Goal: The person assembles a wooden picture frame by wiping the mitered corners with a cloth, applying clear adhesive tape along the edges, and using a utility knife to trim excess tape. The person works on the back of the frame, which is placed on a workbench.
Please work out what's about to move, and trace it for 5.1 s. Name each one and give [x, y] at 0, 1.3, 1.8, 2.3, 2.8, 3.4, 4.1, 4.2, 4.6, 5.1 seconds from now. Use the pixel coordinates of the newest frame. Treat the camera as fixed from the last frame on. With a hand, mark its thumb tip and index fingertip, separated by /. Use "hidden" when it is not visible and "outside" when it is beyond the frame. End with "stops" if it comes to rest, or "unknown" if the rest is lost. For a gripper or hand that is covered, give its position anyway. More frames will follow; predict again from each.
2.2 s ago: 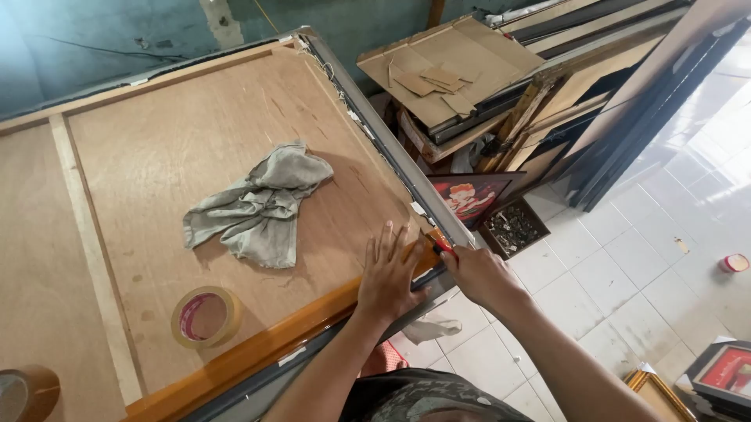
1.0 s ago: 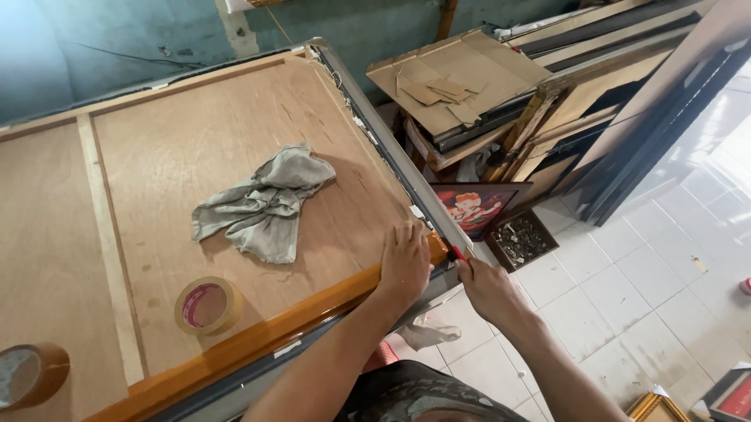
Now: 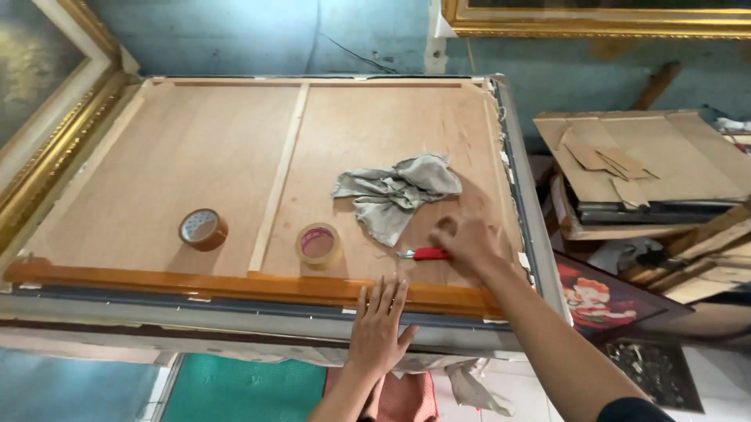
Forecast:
grey cloth rag: [397, 193] [492, 365] [472, 365] [465, 383] [461, 385] [414, 390] [312, 369] [311, 376] [297, 373] [337, 373]
left hand: [417, 326]/[406, 282] [414, 330]/[399, 285] [404, 331]/[389, 285] [381, 324]/[366, 286] [345, 316]/[325, 286] [286, 276]/[289, 254] [217, 318]/[203, 283] [225, 319]/[204, 281] [224, 317]/[202, 280] [234, 314]/[213, 279]
right hand: [428, 231]/[435, 232] [479, 305]/[479, 290] [468, 305]/[469, 293] [465, 299]/[465, 292] [458, 294]/[462, 290] [412, 294]/[420, 288] [290, 287]/[298, 284] [259, 282]/[265, 284] [249, 279]/[254, 285] [356, 283]/[354, 293]

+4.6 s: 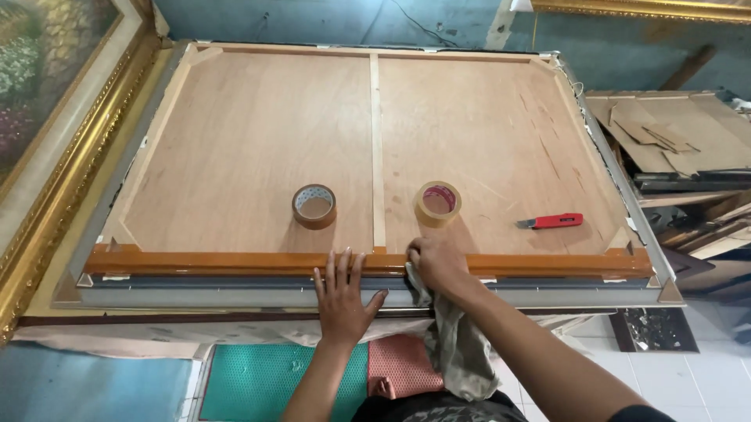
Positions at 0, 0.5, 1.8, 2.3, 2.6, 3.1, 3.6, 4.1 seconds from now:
grey cloth rag: [458, 340] [506, 334] [610, 330] [624, 321] [647, 322] [627, 324] [511, 346] [376, 352]
left hand: [388, 290]/[363, 254] [391, 287]/[370, 253] [601, 277]/[585, 248] [642, 285]/[645, 249] [642, 287]/[648, 245] [580, 301]/[575, 256] [388, 350]/[355, 320] [286, 319]/[259, 279]
right hand: [411, 249]/[409, 257] [529, 247]/[518, 258] [617, 267]/[610, 255] [639, 273]/[630, 257] [657, 266]/[650, 264] [612, 272]/[604, 261] [424, 260]/[420, 258] [287, 252]/[284, 252]

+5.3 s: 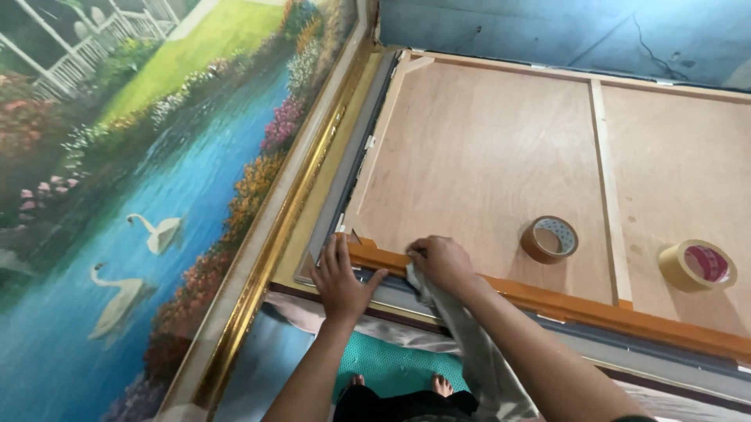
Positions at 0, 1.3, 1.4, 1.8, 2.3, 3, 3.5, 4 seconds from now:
grey cloth rag: [475, 346] [391, 337] [378, 341] [372, 342] [432, 341] [523, 376] [539, 364] [522, 366]
left hand: [387, 271]/[343, 234] [338, 267]/[317, 256] [331, 265]/[315, 256] [321, 272]/[312, 262] [356, 279]/[344, 245] [438, 307]/[425, 261] [457, 312]/[445, 263] [412, 301]/[392, 251]
right hand: [411, 253]/[409, 249] [351, 263]/[349, 258] [335, 260]/[335, 259] [314, 248]/[319, 247] [492, 282]/[489, 276] [576, 316]/[576, 308] [576, 298]/[566, 306] [412, 284]/[408, 259]

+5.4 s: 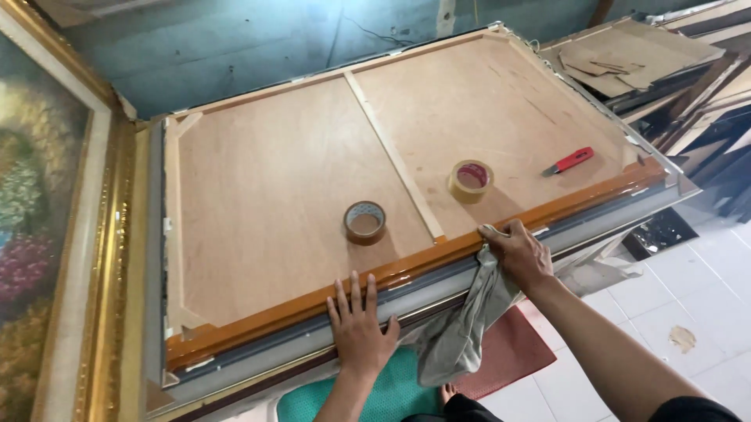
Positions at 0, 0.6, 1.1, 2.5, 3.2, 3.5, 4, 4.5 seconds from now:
grey cloth rag: [467, 322] [489, 308] [498, 304] [476, 115] [370, 153] stops
brown tape roll: [365, 222] [365, 222] [365, 222] [365, 222] [421, 210] [474, 204] [570, 198] [612, 208]
left hand: [396, 316]/[371, 276] [454, 287]/[416, 252] [453, 278]/[419, 248] [491, 129]/[485, 120] [453, 210]/[447, 209] [507, 205]/[501, 201] [599, 191]/[578, 193] [675, 205]/[642, 193]
right hand: [488, 245]/[480, 229] [495, 240]/[486, 227] [471, 235]/[465, 229] [596, 43]/[586, 33] [449, 203]/[440, 179] [507, 189]/[504, 181] [624, 175]/[619, 180] [663, 182]/[657, 186]

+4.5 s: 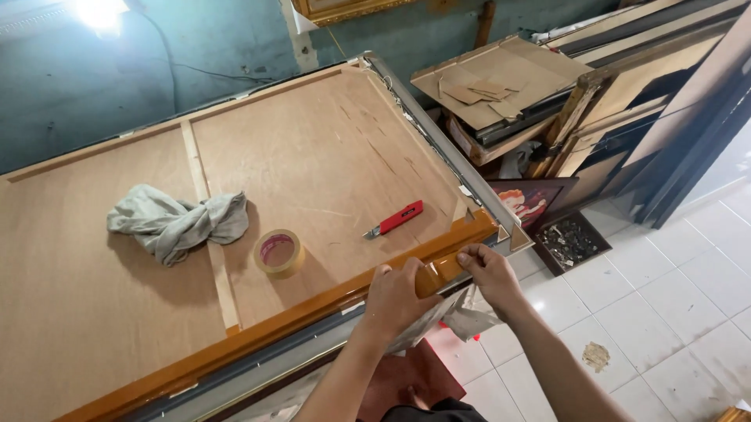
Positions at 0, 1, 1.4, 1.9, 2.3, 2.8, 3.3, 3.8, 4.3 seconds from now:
red utility knife: [395, 219] [395, 219] [395, 219] [395, 219] [395, 219] [395, 219] [395, 219] [432, 187] [544, 232]
brown tape roll: [422, 279] [405, 288] [406, 287] [406, 286] [407, 285] [407, 286] [407, 284] [410, 281] [413, 279]
right hand: [458, 254]/[459, 255] [527, 224]/[535, 214] [526, 222]/[534, 212] [526, 224]/[535, 211] [531, 223]/[529, 224] [543, 236]/[540, 232] [480, 217]/[473, 211] [441, 209]/[439, 195] [553, 244]/[545, 225]

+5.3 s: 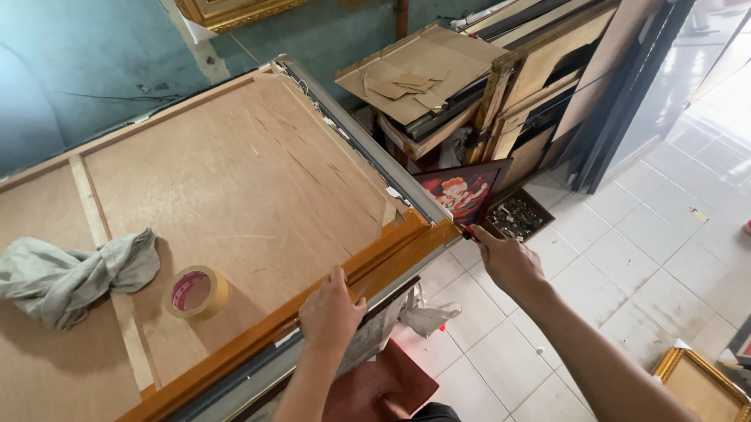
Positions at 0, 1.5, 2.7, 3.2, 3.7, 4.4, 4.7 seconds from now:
red utility knife: [467, 231] [453, 228] [470, 214] [482, 205] [346, 207] [320, 224] [328, 224]
right hand: [483, 241]/[475, 224] [459, 232]/[453, 222] [454, 221]/[454, 215] [463, 210]/[463, 214] [344, 220]/[348, 219] [319, 241]/[324, 220] [344, 211]/[344, 204]

